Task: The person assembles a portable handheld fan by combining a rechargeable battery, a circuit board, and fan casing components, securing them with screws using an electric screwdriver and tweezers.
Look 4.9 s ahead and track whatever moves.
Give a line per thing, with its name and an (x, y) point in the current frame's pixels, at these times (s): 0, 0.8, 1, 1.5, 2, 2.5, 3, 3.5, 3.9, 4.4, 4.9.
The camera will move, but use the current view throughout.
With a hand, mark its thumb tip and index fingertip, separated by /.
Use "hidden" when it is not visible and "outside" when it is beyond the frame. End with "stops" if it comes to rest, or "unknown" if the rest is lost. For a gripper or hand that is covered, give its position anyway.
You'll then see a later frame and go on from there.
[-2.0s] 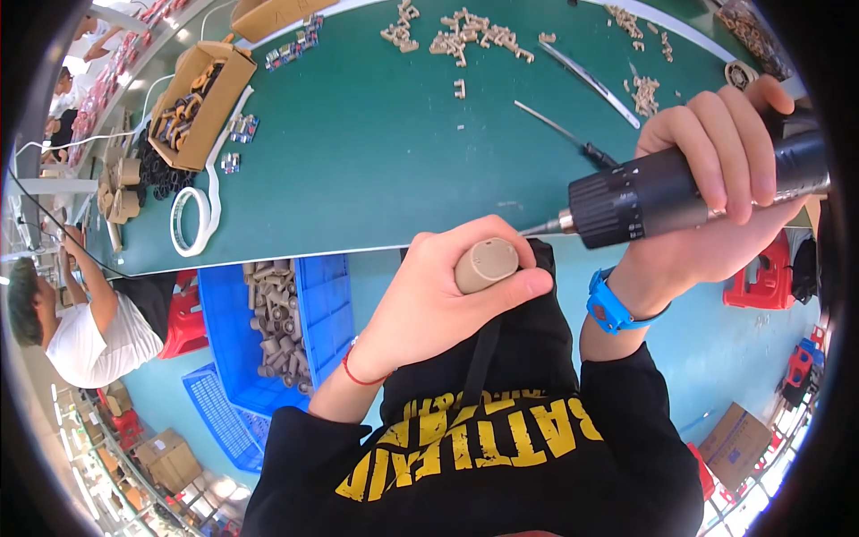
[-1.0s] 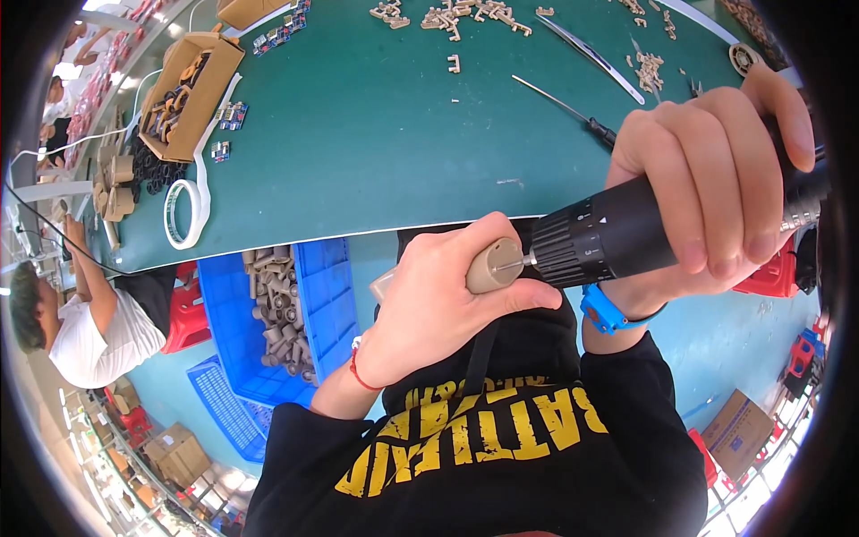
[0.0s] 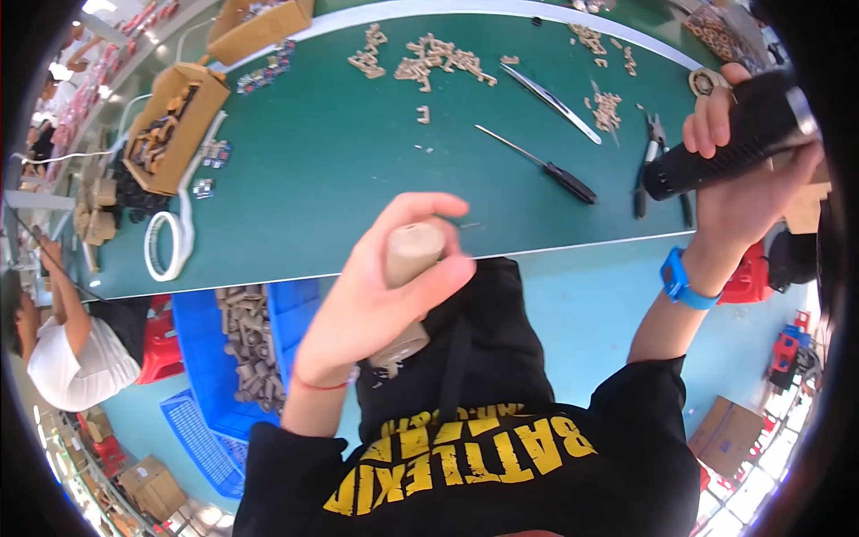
beige handheld fan body: (405, 289) (418, 210) (353, 234) (391, 218) (376, 237) (365, 231) (350, 234) (361, 233) (381, 222) (372, 198) (372, 198)
beige fan handle cover: (413, 248) (446, 202) (445, 185) (438, 219) (437, 238) (431, 242) (406, 236) (432, 208) (536, 186) stops
black electric screwdriver: (732, 137) (688, 118) (689, 145) (689, 145) (689, 145) (689, 145) (689, 145) (689, 145) (689, 145) (794, 198) (705, 259)
left hand: (462, 273)/(451, 203) (483, 221)/(446, 231) (493, 207)/(445, 231) (405, 247)/(396, 187) (373, 252)/(372, 204) (373, 262)/(366, 208) (361, 246)/(362, 203) (356, 246)/(360, 194) (364, 252)/(352, 180) (394, 329)/(350, 218) (650, 388)/(634, 341)
right hand: (806, 147)/(715, 64) (697, 98)/(697, 96) (638, 165)/(644, 121) (464, 246)/(471, 199) (457, 236)/(444, 236) (454, 242)/(430, 231) (416, 284)/(447, 238) (453, 253)/(479, 203) (593, 174)/(621, 137) (795, 183)/(778, 129) (795, 249)/(782, 163)

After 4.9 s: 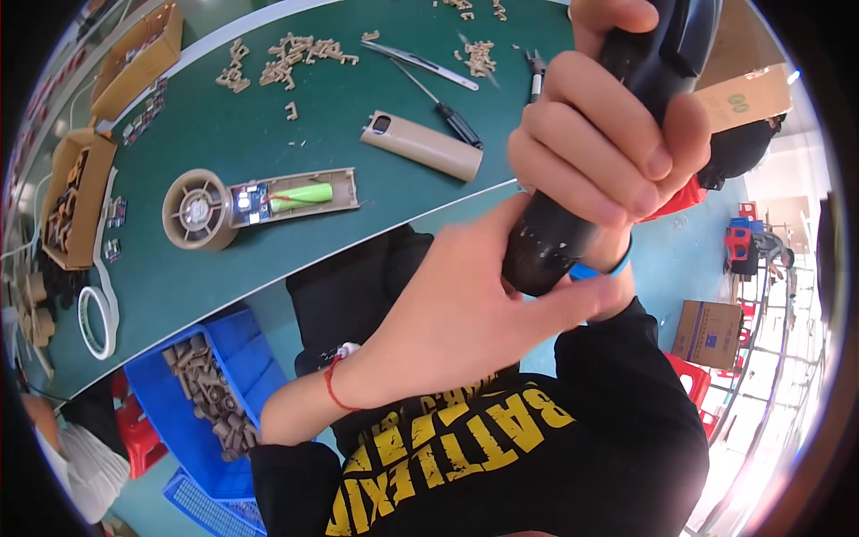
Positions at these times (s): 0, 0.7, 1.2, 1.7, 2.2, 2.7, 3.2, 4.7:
beige handheld fan body: (252, 204) (252, 204) (252, 204) (252, 204) (263, 205) (263, 205) (269, 217) (279, 223)
black electric screwdriver: (611, 141) (580, 168) (553, 153) (615, 110) (652, 56) (613, 40) (547, 56) (547, 56)
black-handled manual screwdriver: (439, 106) (439, 106) (439, 106) (439, 106) (439, 106) (439, 106) (439, 106) (392, 143)
left hand: (604, 304)/(567, 261) (574, 288)/(548, 310) (545, 278)/(515, 295) (485, 309)/(456, 227) (255, 227)/(217, 162) (255, 234)/(218, 166) (262, 253)/(218, 181) (255, 264)/(246, 203)
right hand: (715, 102)/(665, 18) (605, 67)/(557, 17) (587, 108)/(558, 63) (630, 78)/(600, 54) (639, 22)/(625, 10) (577, 32)/(588, 34) (397, 186)/(363, 131) (415, 129)/(398, 111)

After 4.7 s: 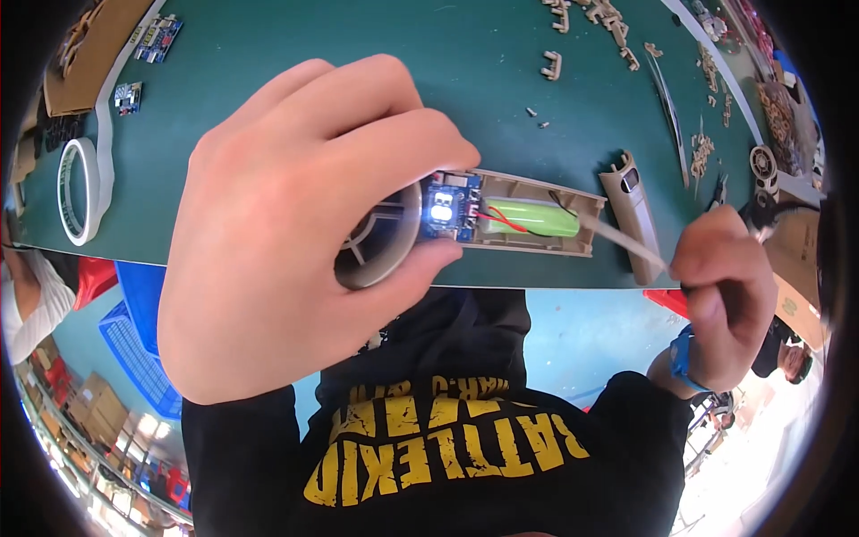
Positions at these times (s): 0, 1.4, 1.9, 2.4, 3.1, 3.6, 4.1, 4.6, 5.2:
beige handheld fan body: (463, 212) (570, 221) (549, 215) (530, 211) (510, 211) (496, 188) (482, 232) (481, 212) (479, 218)
black-handled manual screwdriver: (664, 266) (596, 257) (592, 271) (584, 290) (600, 296) (614, 315) (607, 300) (586, 339) (568, 319)
left hand: (396, 247)/(443, 161) (458, 226)/(479, 151) (485, 248)/(494, 157) (489, 278)/(476, 179) (441, 263)/(471, 196) (430, 227)/(475, 171) (407, 244)/(444, 191) (409, 209)/(449, 169) (405, 219)/(449, 180)
right hand: (690, 280)/(692, 243) (800, 381)/(732, 367) unknown

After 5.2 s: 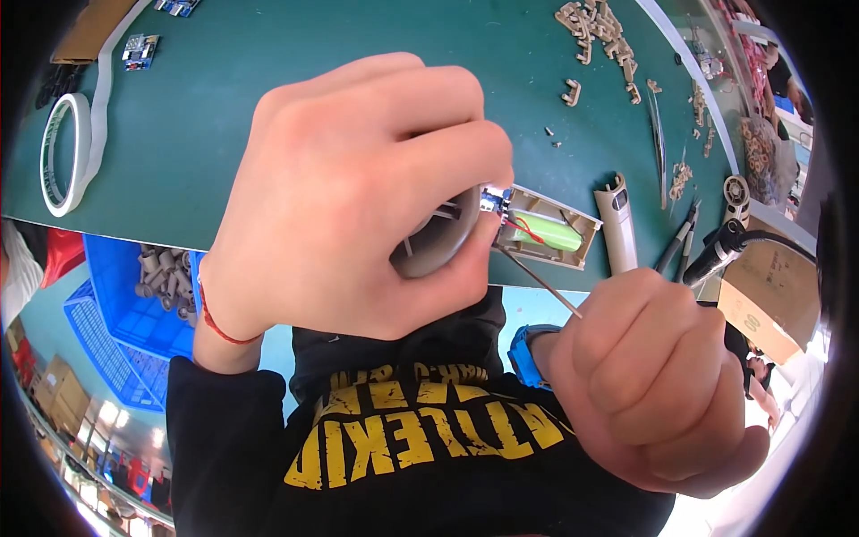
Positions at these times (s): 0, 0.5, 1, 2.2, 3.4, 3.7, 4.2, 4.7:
beige handheld fan body: (494, 217) (552, 229) (531, 212) (502, 210) (477, 212) (479, 221) (480, 216) (487, 223)
beige fan handle cover: (617, 226) (617, 226) (617, 226) (617, 226) (617, 226) (617, 226) (619, 226) (577, 245)
black-handled manual screwdriver: (574, 311) (604, 313) (583, 308) (566, 336) (714, 202) (692, 134) (672, 106) (672, 106)
left hand: (424, 212)/(474, 180) (458, 240)/(520, 185) (456, 243)/(502, 182) (500, 283)/(456, 198) (425, 193)/(459, 172) (434, 202)/(467, 183) (428, 198)/(466, 170) (465, 173)/(495, 154)

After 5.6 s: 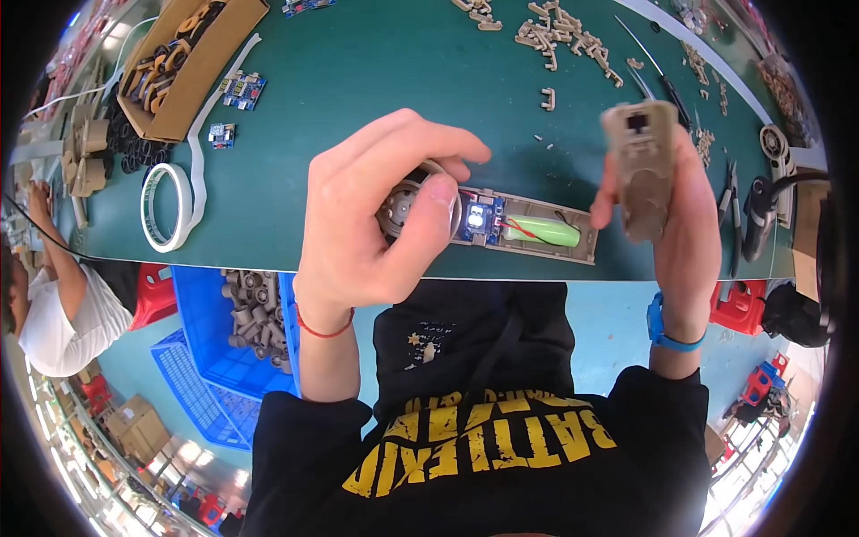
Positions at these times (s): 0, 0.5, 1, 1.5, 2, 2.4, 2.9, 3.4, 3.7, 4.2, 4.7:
beige handheld fan body: (483, 219) (481, 219) (484, 220) (484, 216) (467, 216) (447, 218) (442, 213) (462, 258) (494, 278) (503, 291) (521, 267)
beige fan handle cover: (642, 168) (651, 205) (651, 194) (654, 192) (547, 226) (509, 232) (489, 224) (539, 271) (570, 320) (569, 332) (565, 332)
left hand: (434, 182)/(469, 157) (422, 185)/(463, 159) (417, 191)/(454, 155) (415, 183)/(451, 159) (420, 170)/(454, 152) (420, 175)/(454, 157) (430, 174)/(454, 152) (444, 224)/(461, 187) (546, 377)/(437, 133) (555, 366)/(520, 188) (567, 339)/(469, 113)
right hand: (665, 168)/(616, 121) (648, 176)/(626, 188) (645, 167)/(625, 168) (652, 162)/(629, 147) (557, 261)/(545, 190) (518, 263)/(505, 197) (488, 259)/(483, 189) (525, 300)/(522, 251) (535, 333)/(564, 270) (528, 344)/(550, 299) (564, 349)/(519, 278)

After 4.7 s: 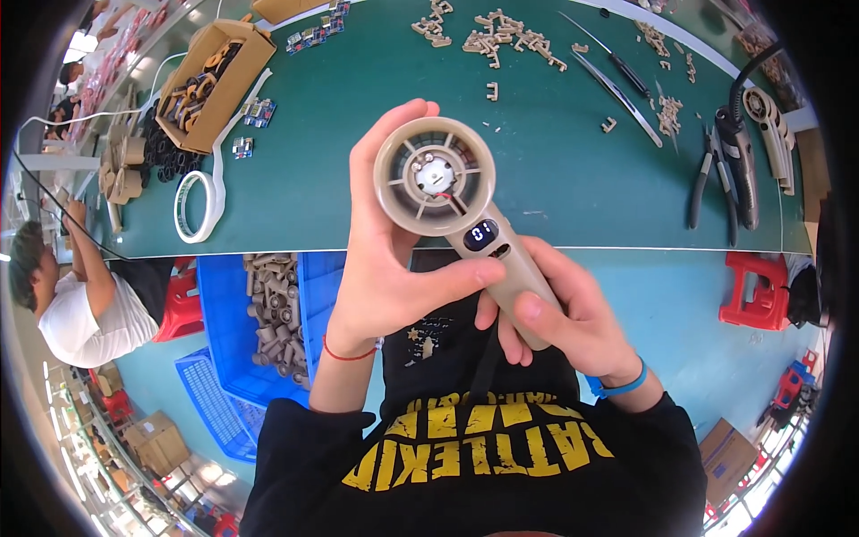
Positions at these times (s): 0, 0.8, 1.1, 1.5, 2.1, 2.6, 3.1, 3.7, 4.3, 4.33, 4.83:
beige handheld fan body: (463, 217) (430, 207) (387, 186) (426, 186) (442, 188) (448, 193) (446, 198) (455, 212) (443, 213) stops
beige fan handle cover: (513, 275) (473, 263) (413, 258) (443, 260) (463, 261) (467, 269) (461, 269) (456, 280) (450, 286) (449, 286) (453, 280)
small beige button piece: (609, 125) (609, 125) (609, 123) (543, 213) (512, 233) (482, 252) (464, 254) (465, 272) (461, 274) stops
left hand: (511, 277)/(406, 104) (467, 257)/(484, 198) (410, 247)/(448, 209) (467, 279)/(476, 195) (485, 288)/(480, 190) (489, 296)/(486, 193) (475, 287)/(472, 199) (461, 283)/(462, 202) (464, 298)/(461, 203) (464, 298)/(461, 202) (467, 285)/(450, 211)
right hand: (516, 294)/(480, 243) (500, 263)/(475, 245) (623, 136)/(611, 110) (563, 208)/(539, 173) (509, 241)/(477, 228) (503, 258)/(497, 231) (472, 257)/(475, 217) (468, 278)/(474, 204) (469, 278)/(467, 256) (468, 281)/(467, 258) (471, 273)/(467, 249)

